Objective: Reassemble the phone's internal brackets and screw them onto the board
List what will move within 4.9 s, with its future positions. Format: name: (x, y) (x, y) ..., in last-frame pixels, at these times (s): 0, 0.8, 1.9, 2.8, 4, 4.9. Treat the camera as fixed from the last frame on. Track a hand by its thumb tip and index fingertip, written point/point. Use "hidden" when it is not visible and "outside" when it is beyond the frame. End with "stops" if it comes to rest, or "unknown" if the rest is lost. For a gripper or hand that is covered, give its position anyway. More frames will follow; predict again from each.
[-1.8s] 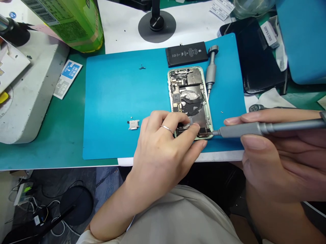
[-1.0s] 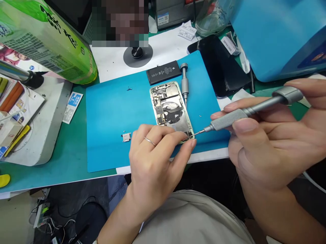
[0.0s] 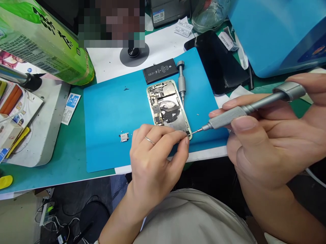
right hand: (225, 117)/(289, 77) (227, 120)/(285, 86) (227, 118)/(290, 82) (229, 120)/(301, 77) (222, 122)/(292, 78) (224, 122)/(285, 81)

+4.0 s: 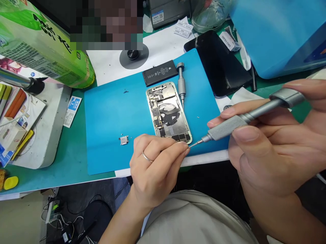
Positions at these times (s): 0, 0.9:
right hand: (222, 127)/(294, 84) (223, 128)/(286, 88)

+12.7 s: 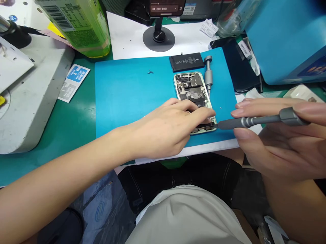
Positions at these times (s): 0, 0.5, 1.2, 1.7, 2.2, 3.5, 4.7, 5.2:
gray metal precision screwdriver: (260, 121) (257, 121) (259, 119) (260, 119) hidden hidden outside outside
left hand: (185, 124)/(211, 118) (186, 125)/(211, 120) (186, 126)/(212, 121) (185, 125)/(210, 120) (192, 130)/(210, 127) (202, 121)/(202, 118) (233, 108)/(224, 113) (235, 105)/(218, 110)
right hand: (230, 128)/(257, 107) (225, 130)/(264, 103) (230, 131)/(247, 108) (227, 135)/(260, 121) unknown

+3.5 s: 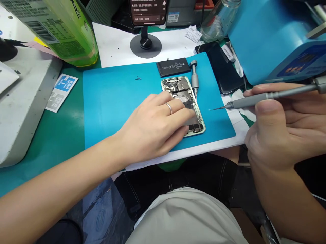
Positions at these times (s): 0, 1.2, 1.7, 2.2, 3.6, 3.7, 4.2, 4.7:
gray metal precision screwdriver: hidden (303, 94) (299, 93) (290, 84) (274, 77) (276, 76) (285, 74) (285, 74)
left hand: (187, 124)/(188, 121) (218, 109)/(212, 114) (219, 106)/(205, 112) (221, 103)/(205, 110) (213, 107)/(203, 108) (214, 105)/(204, 108) (215, 101)/(202, 112) (214, 101)/(203, 112)

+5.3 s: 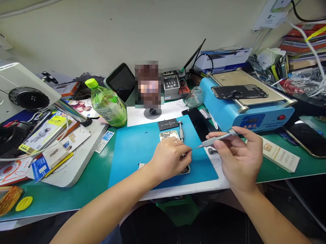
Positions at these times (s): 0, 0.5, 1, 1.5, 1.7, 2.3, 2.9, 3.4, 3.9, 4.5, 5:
left hand: (189, 149)/(189, 155) (190, 149)/(189, 155) (190, 149)/(190, 154) (189, 150)/(188, 156) (189, 150)/(189, 155) (191, 151)/(189, 157) (192, 154)/(195, 160) stops

